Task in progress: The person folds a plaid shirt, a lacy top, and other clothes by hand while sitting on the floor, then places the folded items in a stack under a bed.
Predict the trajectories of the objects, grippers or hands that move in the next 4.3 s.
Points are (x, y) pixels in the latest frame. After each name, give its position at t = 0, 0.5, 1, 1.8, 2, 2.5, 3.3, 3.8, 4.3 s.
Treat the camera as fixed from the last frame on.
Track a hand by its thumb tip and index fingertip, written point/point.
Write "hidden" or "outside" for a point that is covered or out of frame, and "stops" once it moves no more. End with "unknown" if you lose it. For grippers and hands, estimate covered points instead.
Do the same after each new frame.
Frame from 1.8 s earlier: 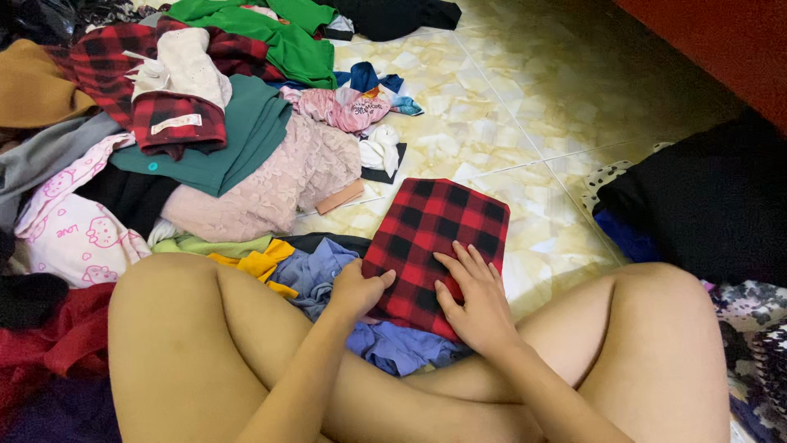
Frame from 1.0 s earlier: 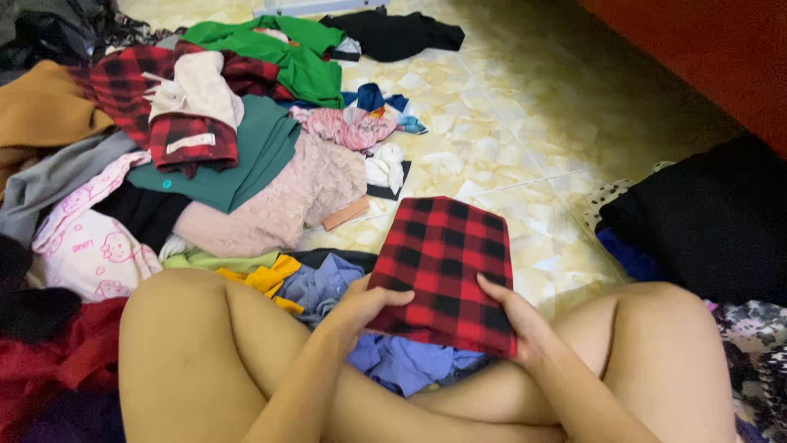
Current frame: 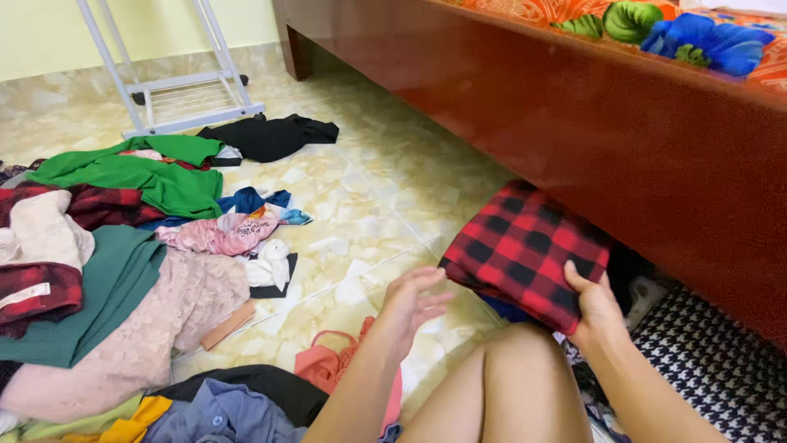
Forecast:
folded red-black plaid garment: (526, 252) (556, 256) (557, 264) (523, 262) stops
red-black plaid shirt with white lace trim: (47, 244) (47, 244) (47, 244) (47, 244) (8, 244) (118, 275) (222, 310) (212, 333) (235, 310)
left hand: (443, 279)/(438, 274) (424, 317)/(423, 315) (362, 360)/(357, 354) (16, 363)/(2, 347) (37, 321)/outside (282, 308)/(293, 309) (195, 373)/(133, 400) (203, 402)/(197, 386) (44, 307)/(58, 287)
right hand: (562, 269)/(579, 251) (607, 267)/(633, 249) (591, 292)/(598, 299) (427, 355)/(446, 336) (305, 351)/(319, 353) (278, 333)/(270, 256) (395, 379)/(397, 379) (228, 381)/(249, 336) (223, 259)/(252, 262)

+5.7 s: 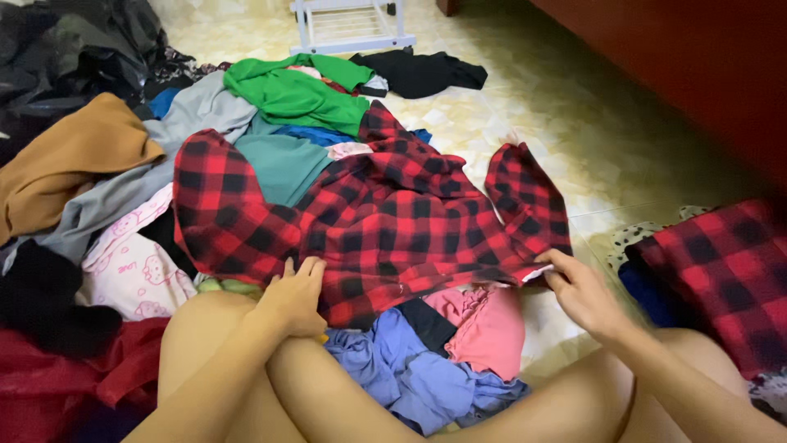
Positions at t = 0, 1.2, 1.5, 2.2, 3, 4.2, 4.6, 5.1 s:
red-black plaid shirt with white lace trim: (375, 228) (380, 206) (405, 227) (411, 221) (415, 218) (421, 220) (426, 220) (414, 212)
left hand: (317, 331)/(324, 273) (350, 272)/(373, 238) (341, 355)/(362, 319) (436, 235)/(444, 233) (478, 197)/(478, 220) (502, 214)/(484, 246) (539, 209)/(523, 223) (521, 190)/(512, 216)
right hand: (546, 278)/(528, 269) (575, 224)/(585, 246) (565, 264)/(552, 268) (445, 236)/(444, 251) (511, 281)/(524, 245) (500, 281)/(518, 232) (418, 362)/(426, 348) (400, 239)/(373, 265)

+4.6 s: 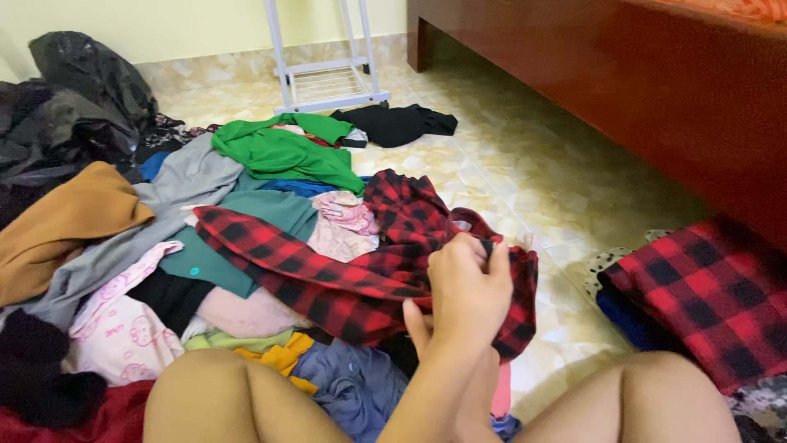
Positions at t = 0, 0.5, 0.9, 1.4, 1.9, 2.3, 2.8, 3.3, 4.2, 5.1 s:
red-black plaid shirt with white lace trim: (396, 271) (390, 262) (388, 268) (384, 277) (347, 209) (338, 298) (342, 303) (355, 295) (346, 295) (332, 287)
left hand: (499, 252)/(488, 266) (482, 236)/(477, 260) (281, 231)/(305, 235) (243, 225)/(269, 220) (159, 173)/(197, 165) (163, 315)/(183, 317) (165, 317)/(187, 321) (165, 311)/(184, 310) (229, 271)/(219, 284) (448, 327)/(453, 313)
right hand: (400, 412)/(409, 397) (380, 286)/(356, 314) (452, 311)/(456, 305) (447, 374)/(455, 371) (560, 250)/(548, 231) (522, 371)/(513, 360) (441, 284)/(419, 253) (551, 322)/(541, 303) (536, 312)/(533, 320) (556, 323)/(552, 337)

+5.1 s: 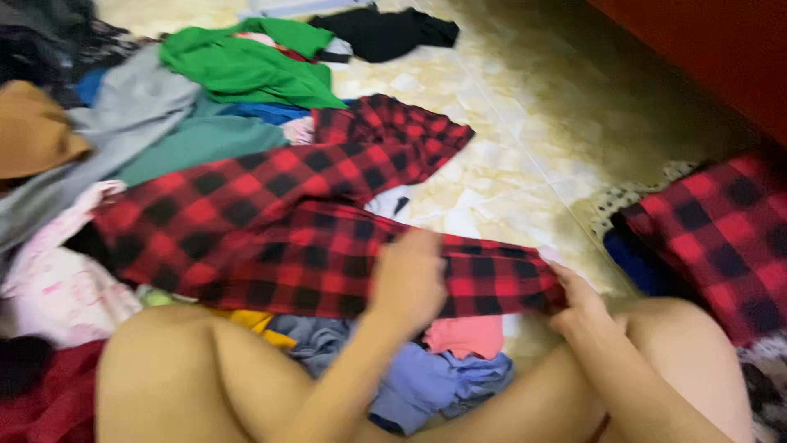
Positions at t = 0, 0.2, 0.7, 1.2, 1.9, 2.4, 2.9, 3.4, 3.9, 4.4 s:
red-black plaid shirt with white lace trim: (301, 228) (288, 223) (285, 216) (277, 224) (366, 250) (380, 236) (406, 248) (393, 232) (408, 223) (411, 213)
left hand: (433, 272)/(439, 256) (508, 294)/(492, 266) (409, 212)/(442, 229) (413, 272)/(405, 265) (388, 331)/(395, 338) (480, 312)/(492, 295) (369, 270)/(365, 266) (360, 284)/(362, 274) (406, 268)/(425, 251) (437, 226)/(429, 259)
right hand: (548, 256)/(541, 271) (536, 259)/(541, 268) (447, 224)/(451, 213) (430, 253)/(447, 265) (543, 244)/(557, 227) (593, 186)/(599, 180) (612, 219)/(623, 201) (444, 275)/(471, 244) (546, 234)/(554, 219) (432, 248)/(432, 231)

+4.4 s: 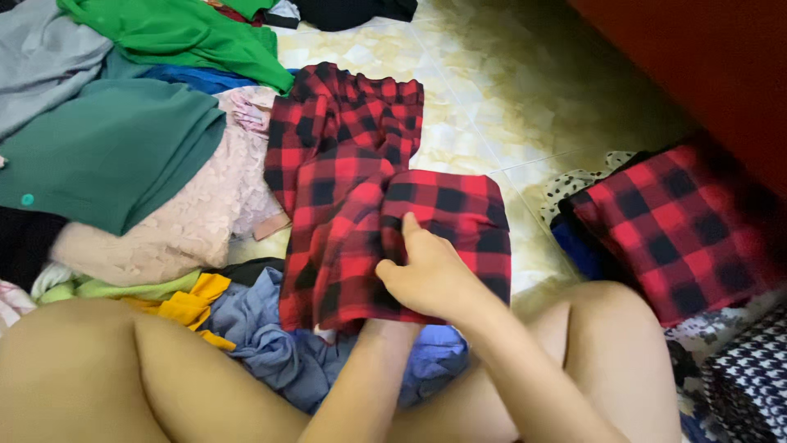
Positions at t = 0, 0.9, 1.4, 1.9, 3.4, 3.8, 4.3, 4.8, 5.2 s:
red-black plaid shirt with white lace trim: (375, 209) (370, 246) (350, 277) (356, 261) (352, 261) (352, 260) (352, 258) (351, 260) (344, 260)
left hand: (403, 224)/(393, 258) (285, 295)/(330, 246) (355, 355)/(349, 340) (374, 365)/(366, 352) (448, 442)/(435, 439) (447, 434)/(431, 430) (444, 437)/(431, 437) (446, 424)/(406, 415) (377, 376)/(365, 384)
right hand: (398, 249)/(397, 230) (483, 318)/(500, 337) (469, 338)/(470, 334) (480, 285)/(483, 292) (475, 293)/(482, 291) (481, 316)/(489, 303) (482, 291)/(481, 293) (466, 285)/(474, 301) (424, 269)/(442, 278)

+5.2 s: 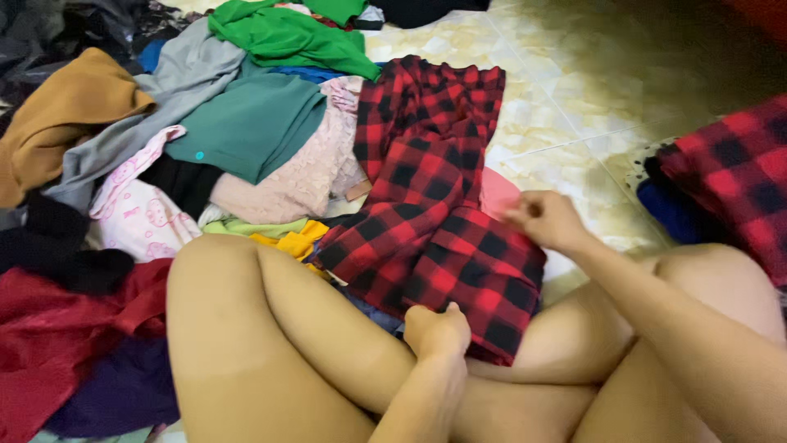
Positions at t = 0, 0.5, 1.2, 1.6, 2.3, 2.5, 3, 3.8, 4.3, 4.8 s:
left hand: (453, 312)/(442, 319) (415, 289)/(414, 309) (450, 284)/(439, 284) (449, 289)/(441, 284) (455, 291)/(456, 287) (459, 265)/(436, 262) (461, 249)/(436, 262) (498, 324)/(475, 318) (518, 331)/(489, 324) (517, 339)/(483, 333)
right hand: (501, 219)/(520, 228) (455, 215)/(465, 225) (404, 251)/(423, 265) (437, 198)/(469, 220) (485, 221)/(478, 223) (467, 239)/(472, 236) (526, 231)/(522, 236) (552, 266)/(555, 244) (528, 260)/(548, 254) (539, 252)/(548, 255)

